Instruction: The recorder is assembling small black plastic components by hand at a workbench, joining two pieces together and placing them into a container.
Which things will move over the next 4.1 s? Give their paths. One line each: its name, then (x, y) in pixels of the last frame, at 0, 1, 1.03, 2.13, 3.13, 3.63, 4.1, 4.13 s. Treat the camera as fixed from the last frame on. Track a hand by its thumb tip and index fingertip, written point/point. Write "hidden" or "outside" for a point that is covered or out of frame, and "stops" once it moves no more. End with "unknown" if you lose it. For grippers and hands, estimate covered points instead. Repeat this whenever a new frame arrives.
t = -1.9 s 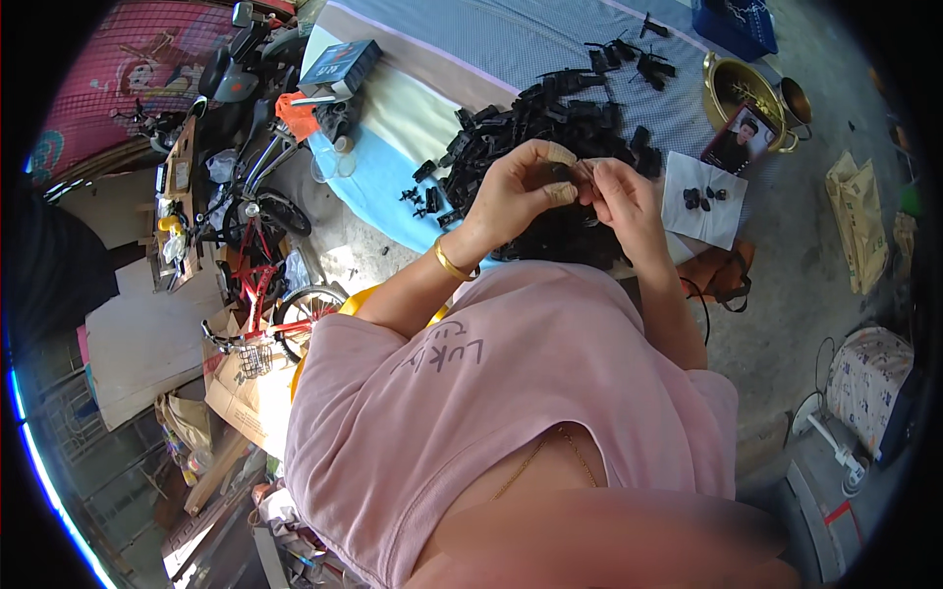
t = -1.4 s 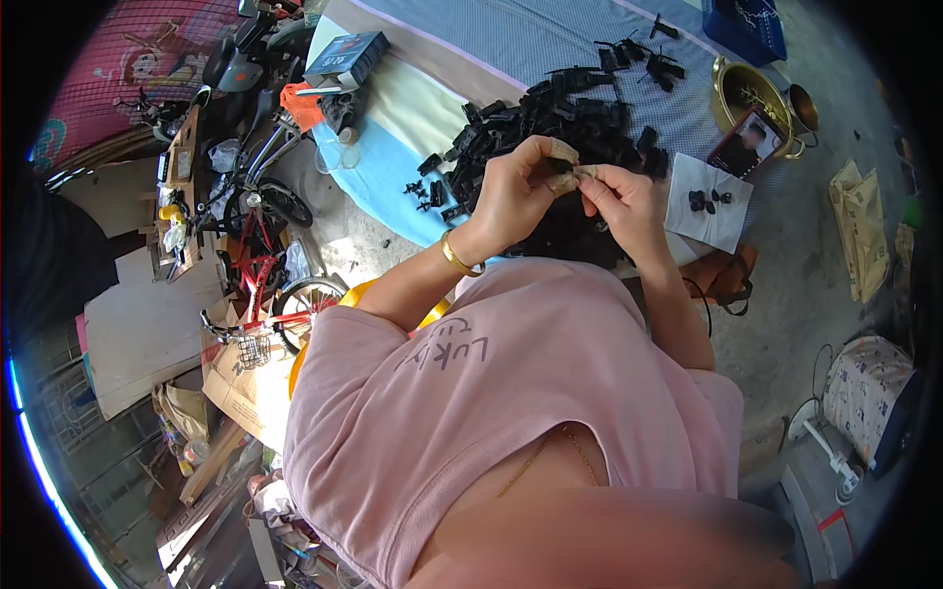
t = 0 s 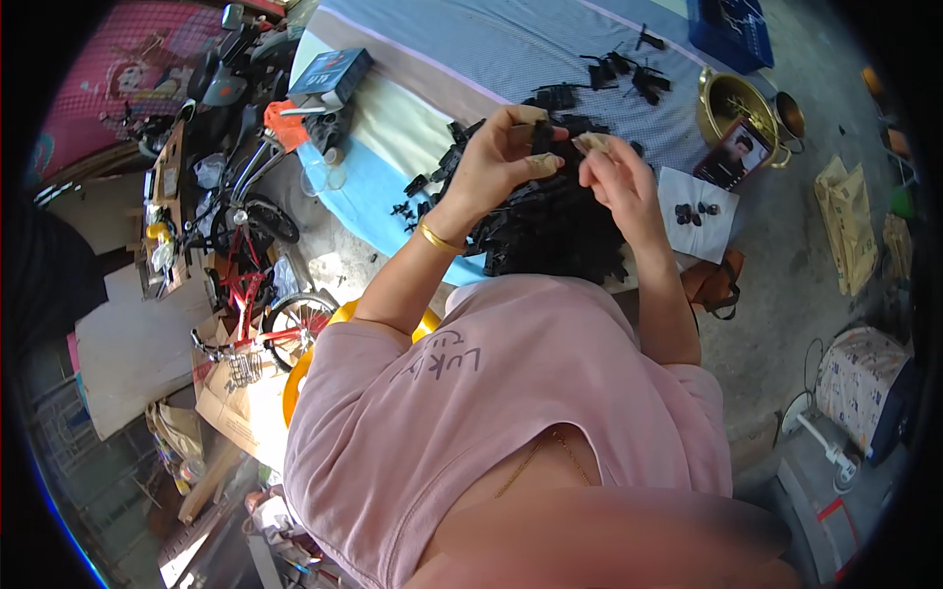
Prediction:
black plastic component: (542, 138) (547, 149) (543, 148) (551, 174) hidden hidden hidden hidden
left hand: (557, 165)/(551, 121) (555, 174)/(550, 139) (553, 171)/(546, 134) (556, 194)/(555, 154) (514, 189)/(521, 155) (552, 148)/(535, 77) (548, 153)/(542, 107) (549, 155)/(544, 109)
right hand: (586, 156)/(573, 144) (566, 177)/(560, 173) (568, 178)/(564, 172) (575, 188)/(562, 186) (574, 87)/(572, 82) (560, 119)/(563, 129) (573, 140)/(557, 141) (569, 144)/(555, 145)

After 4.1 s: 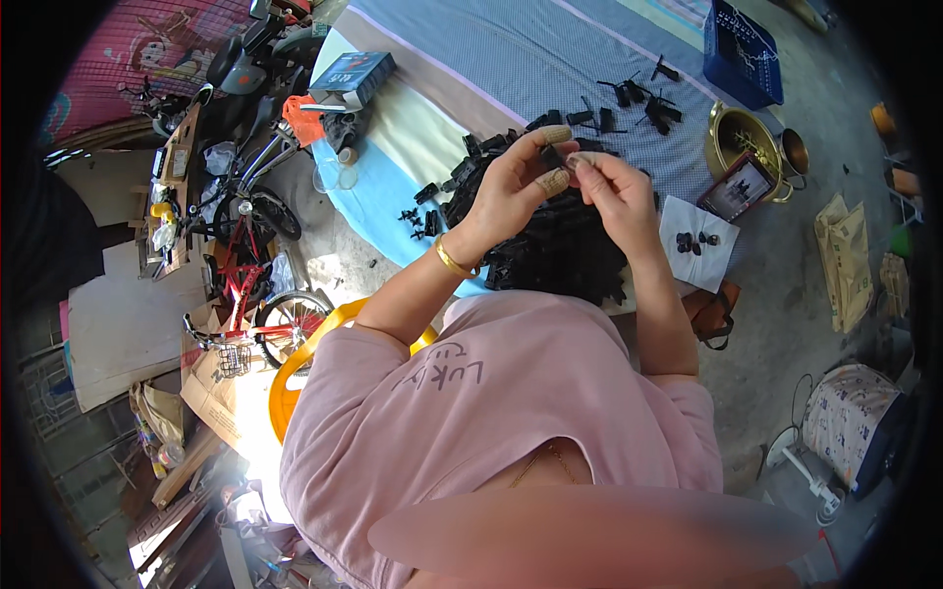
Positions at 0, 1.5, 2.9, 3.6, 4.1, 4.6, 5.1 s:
black plastic component: (553, 156) (571, 206) (562, 201) hidden hidden hidden hidden
black plastic component: (607, 119) (607, 119) (607, 119) (608, 121) (562, 150) (557, 171) (550, 187)
left hand: (564, 174)/(563, 130) (569, 226)/(590, 174) (569, 215)/(569, 186) (548, 216)/(549, 190) (556, 165)/(567, 131) (567, 190)/(565, 154) (569, 204)/(562, 179)
right hand: (584, 165)/(570, 165) (574, 210)/(581, 194) (586, 207)/(579, 210) (618, 133)/(616, 121) (575, 175)/(576, 165) (587, 186)/(573, 179) (574, 196)/(562, 201)

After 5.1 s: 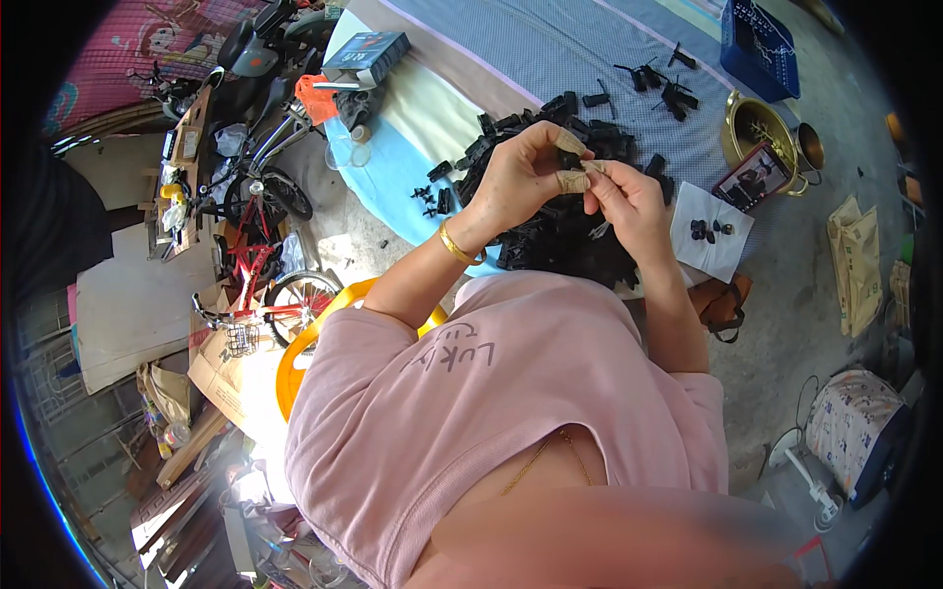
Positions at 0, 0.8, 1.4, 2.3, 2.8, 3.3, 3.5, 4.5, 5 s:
black plastic component: (569, 161) (588, 194) (587, 187) (559, 173) (544, 165) hidden hidden hidden hidden
black plastic component: (595, 100) (595, 100) (595, 100) (595, 100) (595, 100) (592, 102) (599, 80) (567, 149) (574, 146)
left hand: (586, 181)/(580, 156) (578, 211)/(605, 160) (583, 203)/(579, 196) (570, 182)/(567, 160) (555, 170)/(551, 150) (543, 183)/(545, 148) (544, 166)/(537, 113) (579, 163)/(577, 135) (573, 154)/(571, 131)
right hand: (591, 174)/(579, 179) (591, 206)/(602, 183) (608, 194)/(604, 179) (582, 175)/(577, 190) (571, 164)/(566, 174) (602, 101)/(603, 95) (601, 95)/(608, 95) (593, 155)/(583, 159) (585, 162)/(580, 163)

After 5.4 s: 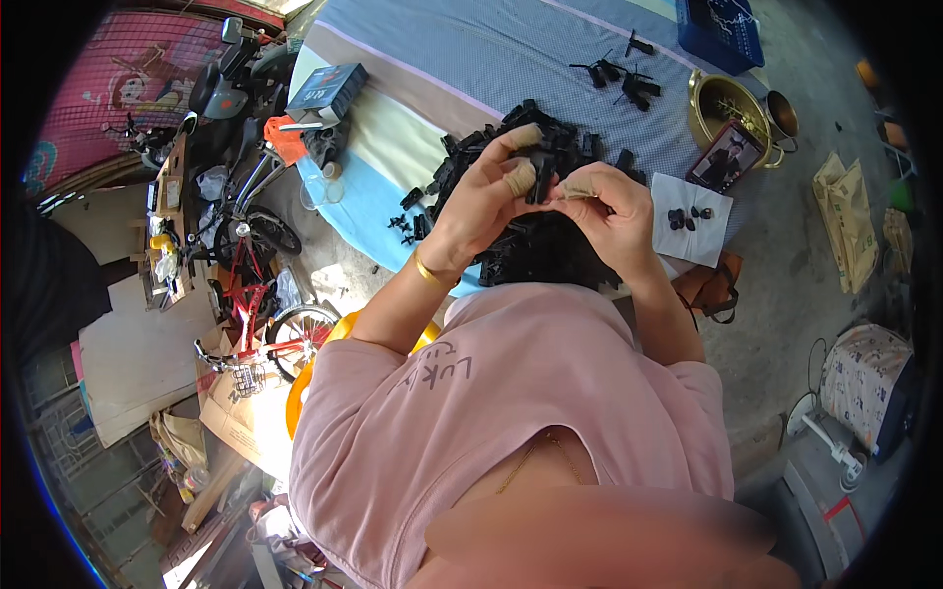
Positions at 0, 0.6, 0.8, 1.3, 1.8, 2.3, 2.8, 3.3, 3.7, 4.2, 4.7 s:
black plastic component: (638, 100) (638, 100) (638, 100) (638, 100) (593, 98) (541, 178) (529, 179) (528, 174) (533, 183) (570, 187) (567, 207)
left hand: (525, 162)/(540, 144) (549, 194)/(546, 160) (549, 189)/(542, 159) (533, 186)/(533, 149) (519, 155)/(522, 139) (523, 190)/(540, 160) (552, 188)/(539, 159) (542, 187)/(537, 158) (543, 191)/(538, 169) (554, 217)/(555, 152) (556, 214)/(557, 205)
right hand: (556, 196)/(569, 188) (564, 178)/(550, 179) (560, 180)/(547, 183) (589, 124)/(597, 115) (593, 118)/(594, 98) (554, 194)/(547, 158) (552, 176)/(544, 173) (553, 182)/(543, 186) (553, 184)/(541, 184) (564, 198)/(568, 180) (572, 206)/(566, 188)

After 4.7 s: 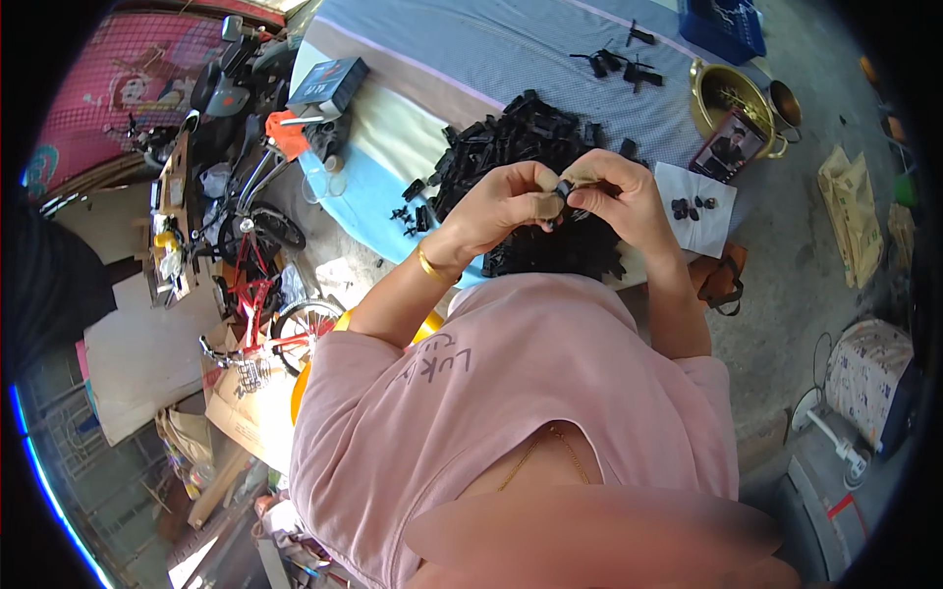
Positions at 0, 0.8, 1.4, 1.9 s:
black plastic component: (563, 190) (537, 168) hidden hidden
black plastic component: (644, 77) (644, 77) (639, 76) (542, 164)
left hand: (555, 202)/(557, 193) (546, 176)/(547, 154) (535, 190)/(535, 168) (536, 145)/(566, 145)
right hand: (571, 193)/(565, 175) (560, 173)/(554, 178) (637, 85)/(651, 80) (562, 172)/(559, 155)

